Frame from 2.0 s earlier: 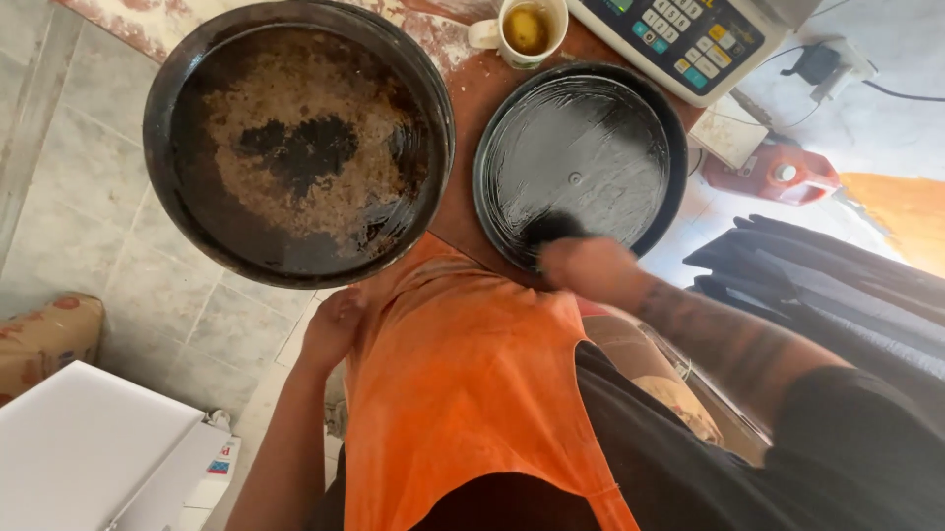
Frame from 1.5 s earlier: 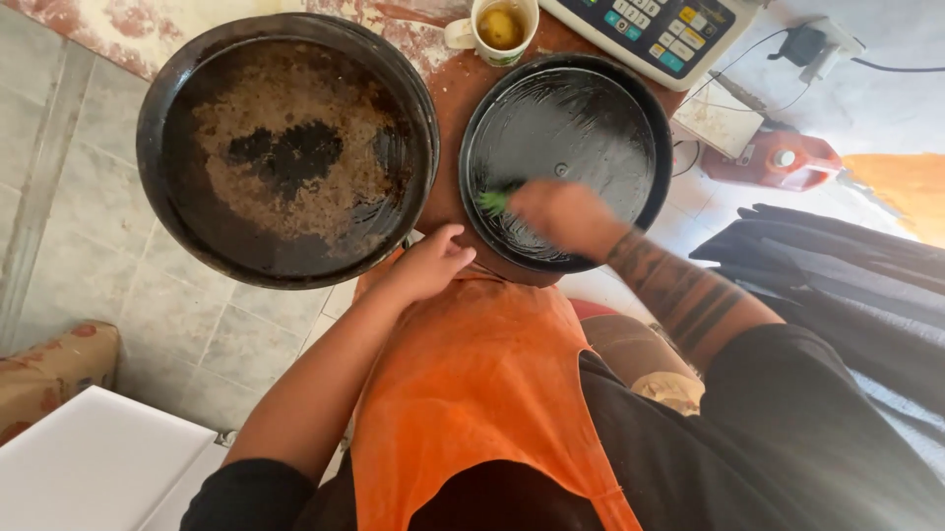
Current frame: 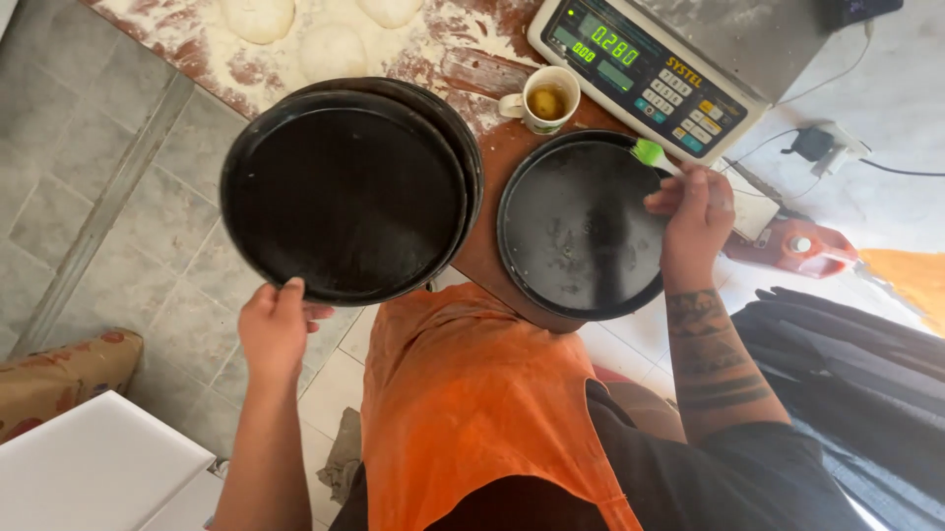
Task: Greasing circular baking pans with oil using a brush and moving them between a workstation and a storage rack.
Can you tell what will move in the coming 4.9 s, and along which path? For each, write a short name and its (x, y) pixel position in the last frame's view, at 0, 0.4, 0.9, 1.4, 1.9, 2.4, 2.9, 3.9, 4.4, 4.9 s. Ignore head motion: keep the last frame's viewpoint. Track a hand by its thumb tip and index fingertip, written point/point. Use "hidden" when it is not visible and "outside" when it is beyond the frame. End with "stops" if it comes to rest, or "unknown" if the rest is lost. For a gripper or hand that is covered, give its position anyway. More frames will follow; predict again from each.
green silicone basting brush: (660, 161) (579, 90) (562, 89) (600, 143) (513, 242) (541, 268) (568, 293) (618, 173) (549, 277) (545, 190)
round black baking pan: (344, 198) (360, 183) stops
left hand: (297, 282)/(302, 302) (314, 268)/(317, 306) (320, 365)/(332, 377) (331, 350)/(338, 351) (337, 361)/(343, 362) (345, 367)/(351, 368) (333, 350)/(340, 351) (346, 357)/(351, 359) (347, 345)/(353, 346) (466, 308)/(472, 298)
right hand: (705, 173)/(687, 169) (598, 89)/(594, 92) (583, 73)/(575, 86) (631, 144)/(622, 146) (520, 237)/(519, 238) (601, 293)/(608, 294) (575, 292)/(574, 290) (622, 167)/(633, 170) (548, 305)/(558, 303) (550, 207)/(545, 204)

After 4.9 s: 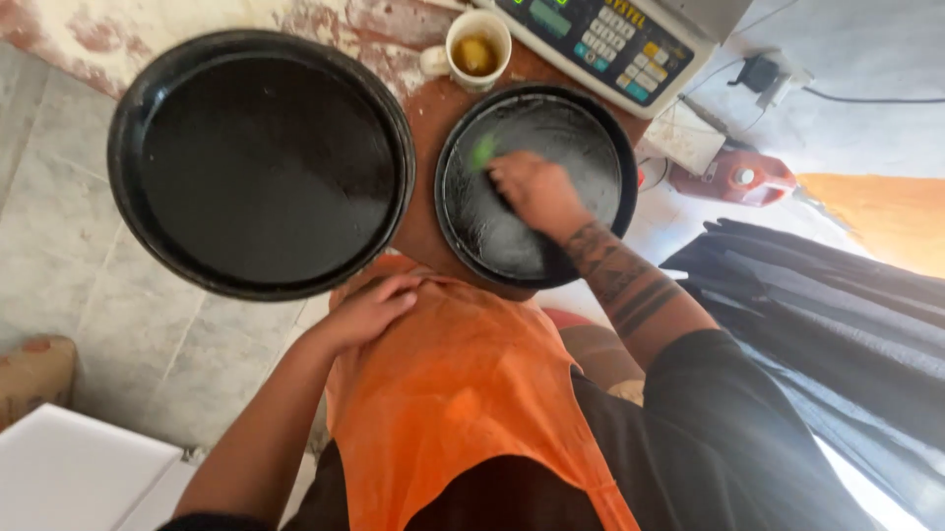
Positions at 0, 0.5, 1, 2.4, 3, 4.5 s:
green silicone basting brush: (487, 156) (599, 130) (567, 250) (498, 38) (517, 45) (548, 152)
round black baking pan: (534, 186) (534, 186) (541, 190) (273, 172) (271, 161) (271, 161)
left hand: (413, 299)/(421, 285) (459, 252)/(443, 242) (456, 224)/(443, 239) (208, 260)/(224, 300) (238, 347)/(255, 367) (295, 364)/(295, 370)
right hand: (494, 175)/(489, 171) (590, 138)/(596, 135) (582, 266)/(581, 275) (499, 33)/(501, 34) (554, 31)/(541, 31) (559, 139)/(558, 116)

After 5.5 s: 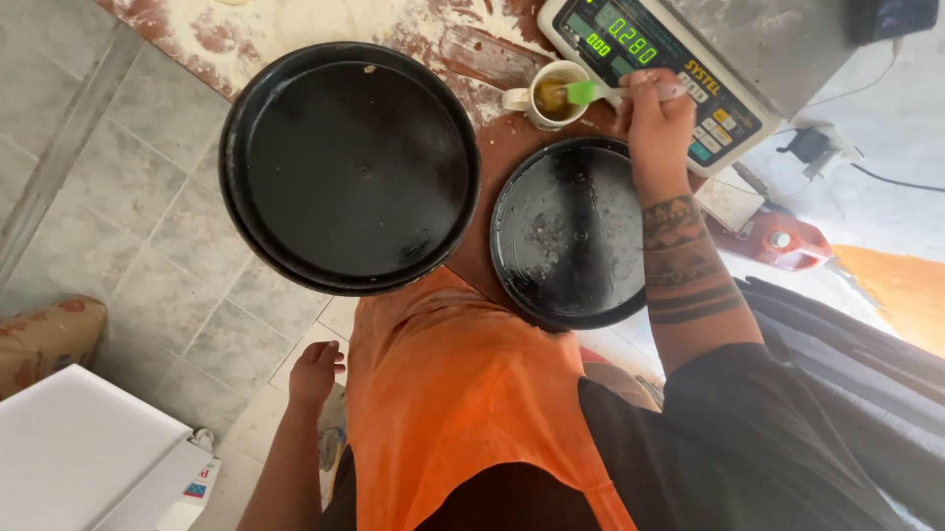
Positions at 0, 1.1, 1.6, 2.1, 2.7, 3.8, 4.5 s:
green silicone basting brush: (602, 93) (551, 171) (574, 303) (547, 245) (592, 230) (638, 291) (656, 305)
left hand: (332, 344)/(339, 351) (345, 331)/(344, 334) (346, 348)/(345, 352) (339, 331)/(340, 333) (354, 327)/(351, 326) (487, 288)/(478, 282) (500, 257)/(489, 273)
right hand: (638, 76)/(624, 89) (540, 206)/(546, 202) (581, 303)/(580, 295) (558, 252)/(567, 256) (578, 252)/(580, 256) (638, 276)/(647, 274) (668, 317)/(657, 316)

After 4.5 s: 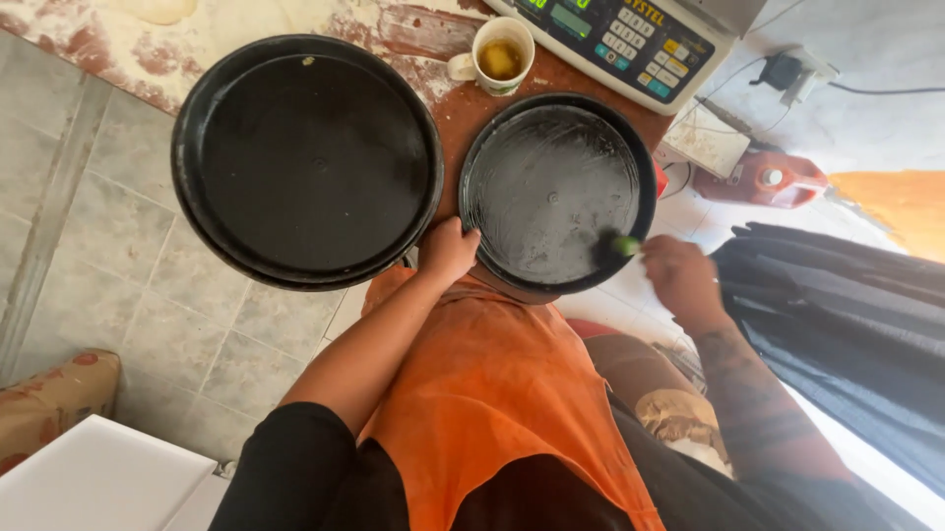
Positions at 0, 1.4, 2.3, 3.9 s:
green silicone basting brush: (635, 246) (470, 106) (386, 64) hidden
round black baking pan: (557, 193) (275, 177) (268, 170) hidden
left hand: (475, 229)/(468, 247) (190, 261)/(193, 273) (280, 414)/(294, 421) outside
right hand: (653, 261)/(643, 261) (522, 125)/(514, 107) (383, 248)/(377, 249) outside

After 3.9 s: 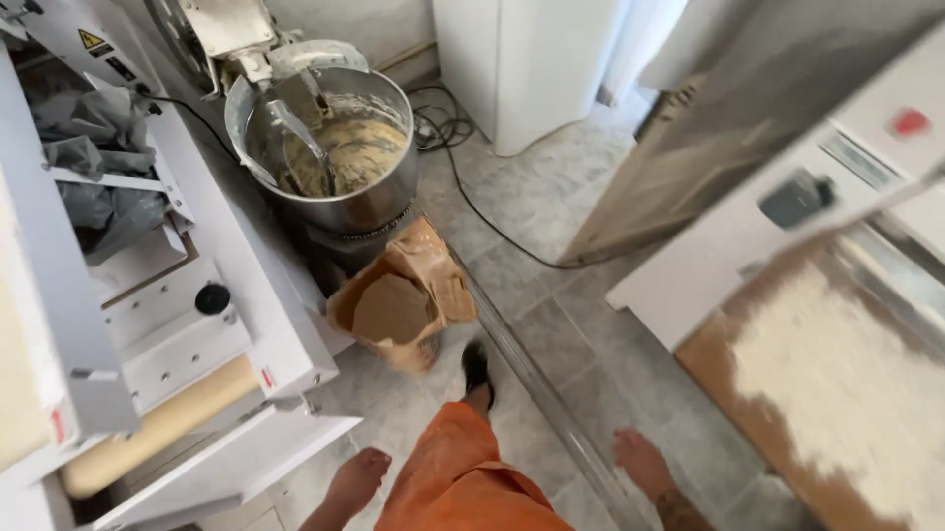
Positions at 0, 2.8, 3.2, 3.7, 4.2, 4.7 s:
right hand: (614, 451)/(609, 439) (898, 74)/(886, 78) outside outside outside outside

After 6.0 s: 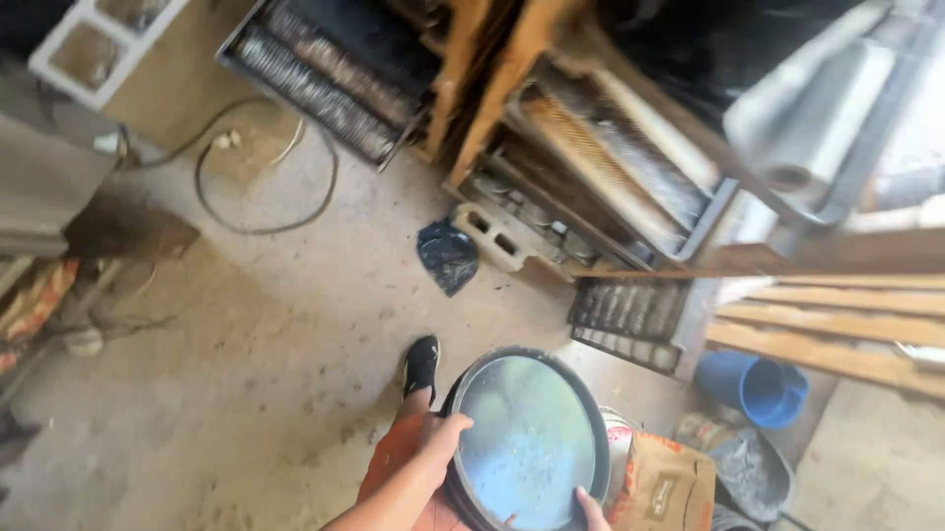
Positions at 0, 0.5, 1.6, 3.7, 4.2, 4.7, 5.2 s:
stack of round black pans with crumbs: (527, 441) outside outside outside outside outside outside
left hand: (468, 421)/(459, 427) outside outside outside outside outside outside

